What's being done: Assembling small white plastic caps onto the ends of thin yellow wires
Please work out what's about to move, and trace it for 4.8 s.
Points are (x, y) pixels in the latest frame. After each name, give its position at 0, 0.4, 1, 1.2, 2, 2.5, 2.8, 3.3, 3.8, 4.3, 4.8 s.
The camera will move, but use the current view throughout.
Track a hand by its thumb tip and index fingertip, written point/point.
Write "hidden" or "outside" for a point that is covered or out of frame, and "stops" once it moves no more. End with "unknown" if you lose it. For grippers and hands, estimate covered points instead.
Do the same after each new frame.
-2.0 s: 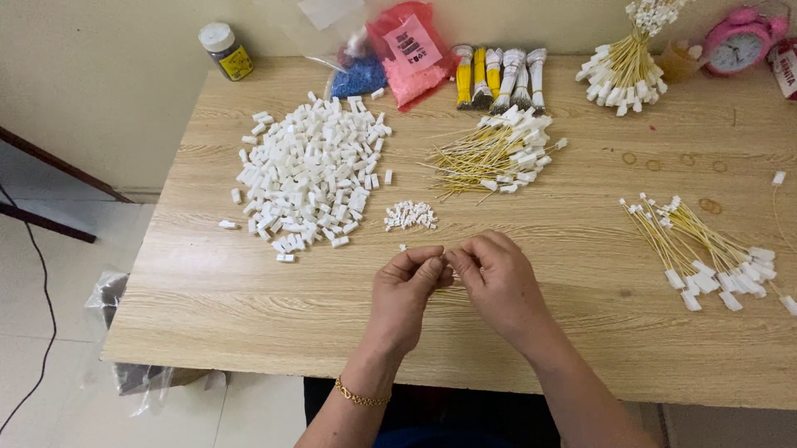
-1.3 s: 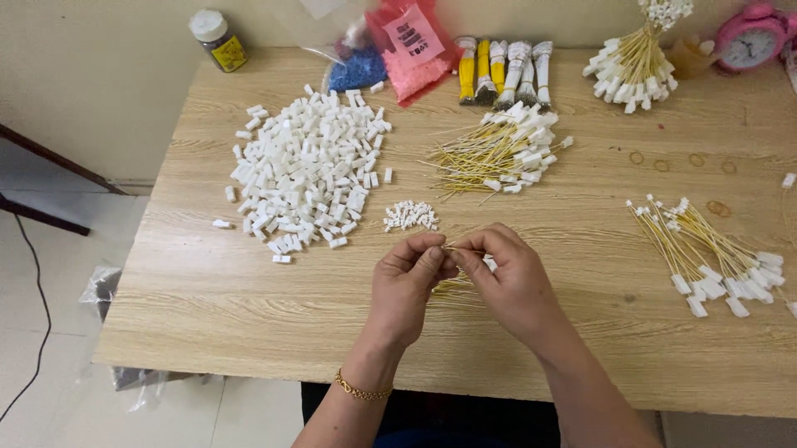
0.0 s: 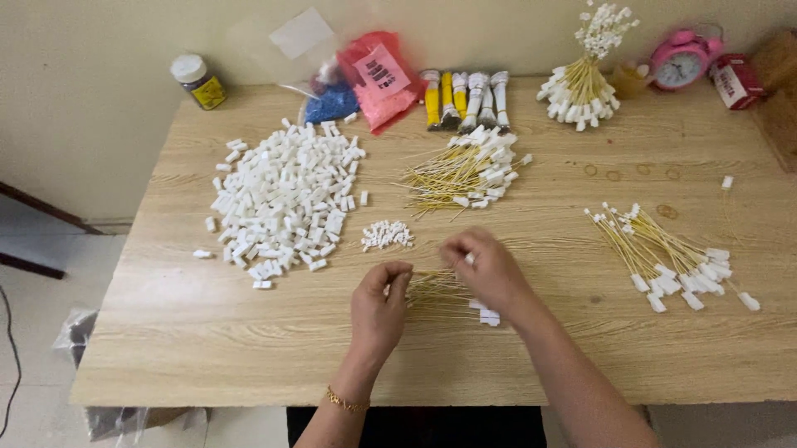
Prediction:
yellow wire with white connector: hidden (489, 190) (460, 257) (447, 273) (418, 280) (425, 281) (415, 273) (414, 269) (436, 276) stops
left hand: (406, 273)/(408, 267) (393, 281)/(393, 266) (442, 265)/(428, 233) (441, 276)/(441, 271) (409, 281)/(413, 285) (423, 297)/(422, 301) (375, 264)/(363, 255) (374, 253)/(368, 252) (406, 279)/(404, 270) (406, 284)/(408, 274) (410, 282)/(413, 273)
right hand: (443, 257)/(445, 255) (492, 196)/(494, 183) (461, 250)/(463, 236) (456, 275)/(455, 266) (423, 280)/(420, 285) (435, 285)/(430, 287) (439, 278)/(438, 278) (427, 272)/(425, 269) (431, 284)/(426, 281) (435, 289)/(430, 293) (430, 285)/(433, 289)

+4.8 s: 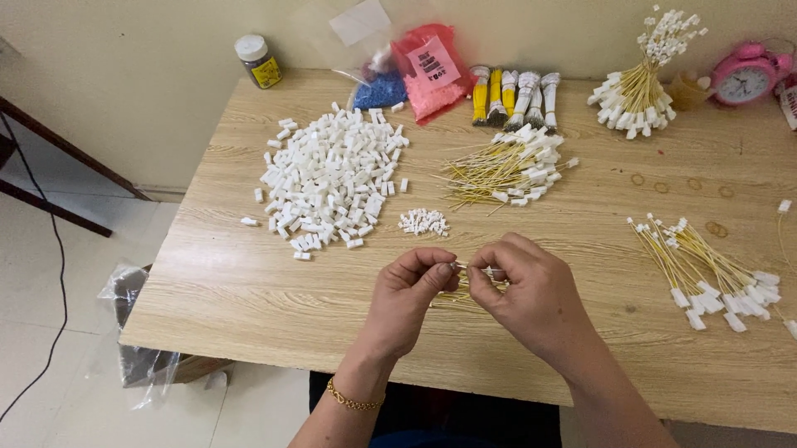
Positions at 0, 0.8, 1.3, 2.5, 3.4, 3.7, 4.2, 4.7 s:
yellow wire with white connector: (473, 268) (482, 266) (491, 264) (483, 264) (483, 269) (484, 269) (475, 269) (462, 255)
right hand: (472, 269)/(475, 272) (471, 265)/(474, 268) (485, 264)/(485, 268) (473, 267)/(470, 266) (473, 272)/(483, 279) (477, 267)/(482, 274) (468, 265)/(472, 275) (459, 254)/(462, 255)

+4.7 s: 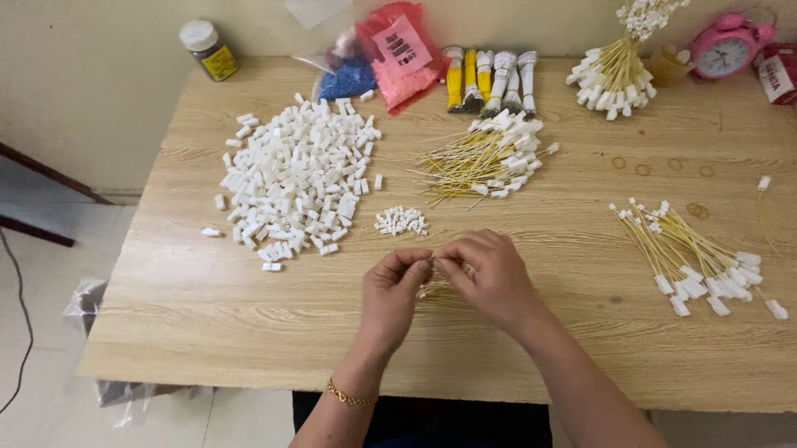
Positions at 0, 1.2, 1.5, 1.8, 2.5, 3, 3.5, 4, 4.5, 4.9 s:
yellow wire with white connector: hidden (461, 260) (456, 270) (451, 272) (437, 266) (429, 262) (443, 267) (449, 287) (447, 290) (442, 288)
left hand: (428, 263)/(430, 253) (455, 262)/(440, 235) (422, 285)/(422, 285) (415, 283)/(420, 285) (418, 283)/(413, 278) (391, 234)/(384, 229) (410, 263)/(406, 255) (417, 281)/(426, 268) (418, 285)/(428, 274) (424, 285)/(433, 277)
right hand: (437, 263)/(440, 263) (466, 257)/(467, 249) (503, 268)/(502, 262) (486, 274)/(488, 246) (455, 273)/(452, 273) (449, 274)/(448, 269) (451, 273)/(448, 266) (446, 295)/(445, 298) (446, 296)/(446, 298) (439, 294)/(442, 296)

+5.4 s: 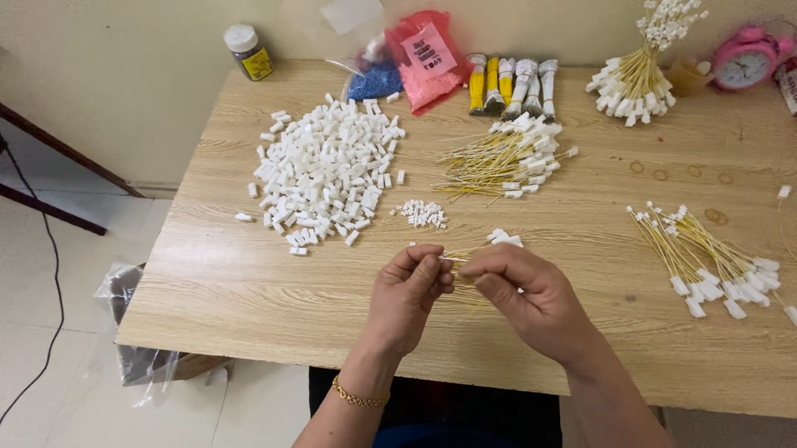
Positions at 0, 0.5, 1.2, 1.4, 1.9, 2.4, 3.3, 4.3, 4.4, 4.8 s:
yellow wire with white connector: (458, 261) (466, 265) (472, 263) (472, 263) (468, 262) (470, 246) hidden hidden hidden hidden
yellow wire with white connector: hidden hidden hidden hidden hidden hidden (504, 179) (517, 249) (500, 260) (493, 256)
left hand: (433, 258)/(439, 250) (437, 260)/(443, 254) (445, 263)/(450, 255) (445, 263)/(451, 255) (449, 263)/(453, 258) (435, 262)/(436, 254) (426, 263)/(428, 251) (441, 258)/(432, 235) (471, 265)/(461, 241) (430, 267)/(434, 273)
right hand: (478, 275)/(461, 270) (468, 279)/(462, 274) (471, 267)/(475, 269) (468, 265)/(473, 271) (459, 263)/(468, 268) (520, 209)/(521, 202) (498, 190)/(505, 195) (534, 249)/(530, 240) (516, 258)/(511, 247) (544, 251)/(546, 235)

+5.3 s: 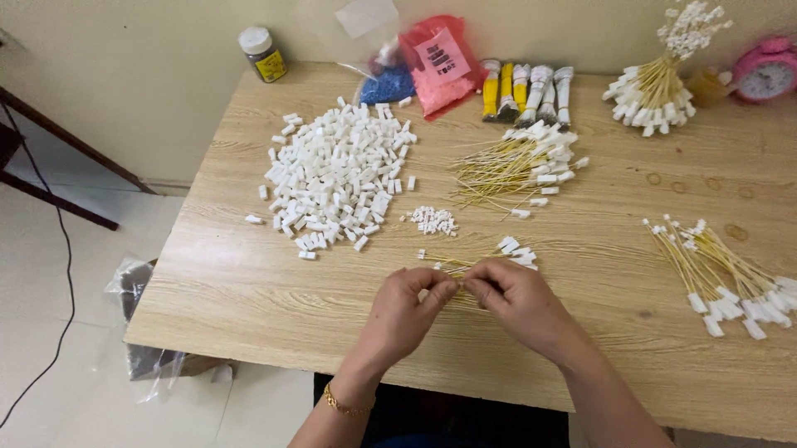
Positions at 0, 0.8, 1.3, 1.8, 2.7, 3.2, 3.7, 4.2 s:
yellow wire with white connector: (460, 279) (459, 257) (482, 269) (482, 262) (483, 258) (476, 260) (484, 259) (483, 260)
left hand: (456, 283)/(458, 287) (400, 230)/(395, 231) (446, 245)/(458, 240) (446, 247)/(451, 238) (452, 246)/(450, 235) (438, 245)/(438, 237) (447, 249)/(446, 242) (450, 250)/(451, 242)
right hand: (469, 283)/(462, 281) (476, 261)/(477, 258) (470, 275)/(471, 267) (482, 263)/(484, 268) (477, 259)/(477, 260) (472, 268)/(467, 263) (479, 256)/(484, 261) (476, 258)/(486, 267)

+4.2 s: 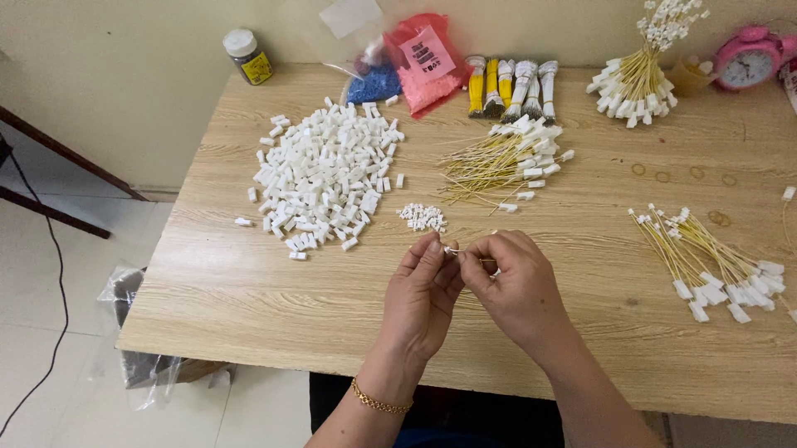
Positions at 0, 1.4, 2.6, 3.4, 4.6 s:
yellow wire with white connector: (493, 204) (499, 204) (463, 255) (473, 246) (457, 260)
left hand: (436, 246)/(437, 238) (423, 259)/(422, 253) (435, 252)/(444, 251) (448, 241)/(445, 230) (444, 262)/(448, 255)
right hand: (461, 254)/(471, 262) (506, 217)/(513, 203) (475, 260)/(473, 252) (480, 253)/(479, 254) (460, 266)/(460, 263)

